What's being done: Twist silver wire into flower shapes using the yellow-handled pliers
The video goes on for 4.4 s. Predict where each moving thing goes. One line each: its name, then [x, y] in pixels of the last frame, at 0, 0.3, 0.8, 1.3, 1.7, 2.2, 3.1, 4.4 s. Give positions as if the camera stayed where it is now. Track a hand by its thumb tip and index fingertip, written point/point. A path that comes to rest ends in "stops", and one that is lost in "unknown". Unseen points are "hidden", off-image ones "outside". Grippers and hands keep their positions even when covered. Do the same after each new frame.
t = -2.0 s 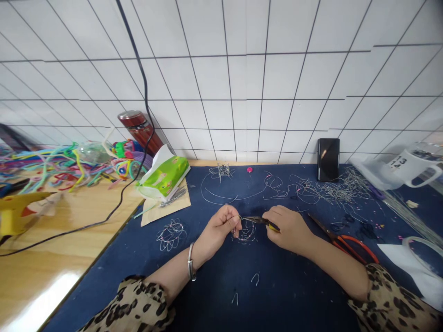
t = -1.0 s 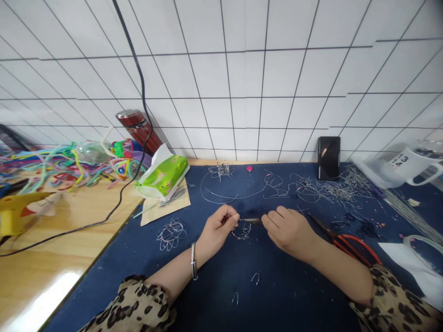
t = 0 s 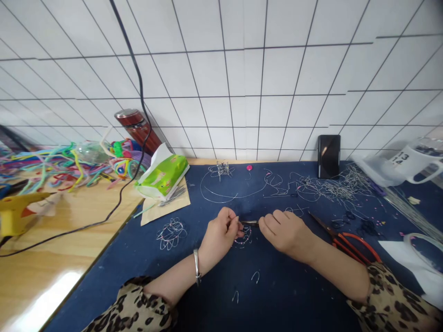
right hand: [267, 227]/[262, 222] [266, 227]/[262, 224] [268, 226]/[262, 224] [268, 228]/[263, 224] [270, 228]/[265, 225] [275, 228]/[266, 224] [274, 230]/[271, 230] [272, 230]/[270, 229]

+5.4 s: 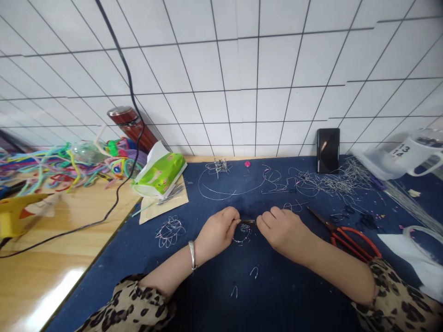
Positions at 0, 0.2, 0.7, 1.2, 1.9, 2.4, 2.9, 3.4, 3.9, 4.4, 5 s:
left hand: [236, 220]/[240, 224] [236, 216]/[237, 220] [235, 211]/[235, 218] [234, 212]/[235, 217] [235, 213]/[236, 218] [236, 213]/[237, 220] [236, 213]/[236, 218] [236, 213]/[236, 218] [235, 213]/[236, 219] [235, 213]/[236, 218] [238, 214]/[240, 213]

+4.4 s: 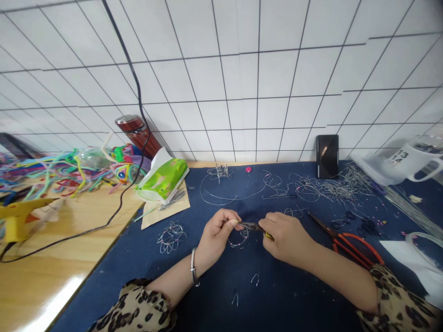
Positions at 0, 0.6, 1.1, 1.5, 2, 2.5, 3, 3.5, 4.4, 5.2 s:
silver wire flower: [239, 236] [242, 231] [242, 233] [243, 233] [243, 232] [244, 233] [244, 234] [245, 232] stops

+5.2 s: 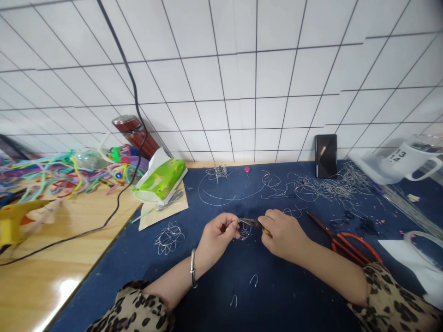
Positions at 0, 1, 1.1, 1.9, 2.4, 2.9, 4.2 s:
right hand: [268, 229]/[263, 228] [267, 229]/[264, 228] [267, 230]/[264, 229] [268, 226]/[263, 222] [269, 224]/[262, 217] [270, 224]/[264, 218] [269, 229]/[263, 224]

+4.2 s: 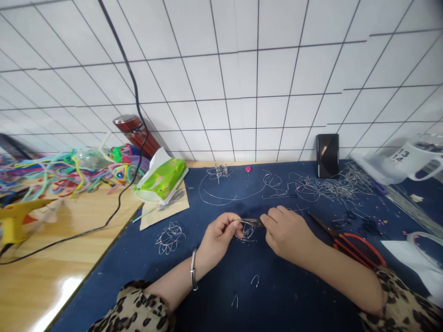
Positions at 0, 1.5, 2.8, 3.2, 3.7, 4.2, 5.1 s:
right hand: [270, 229]/[265, 224] [267, 230]/[264, 226] [268, 230]/[264, 228] [268, 230]/[265, 228] [269, 226]/[264, 223] [267, 227]/[261, 217] [266, 221]/[256, 209]

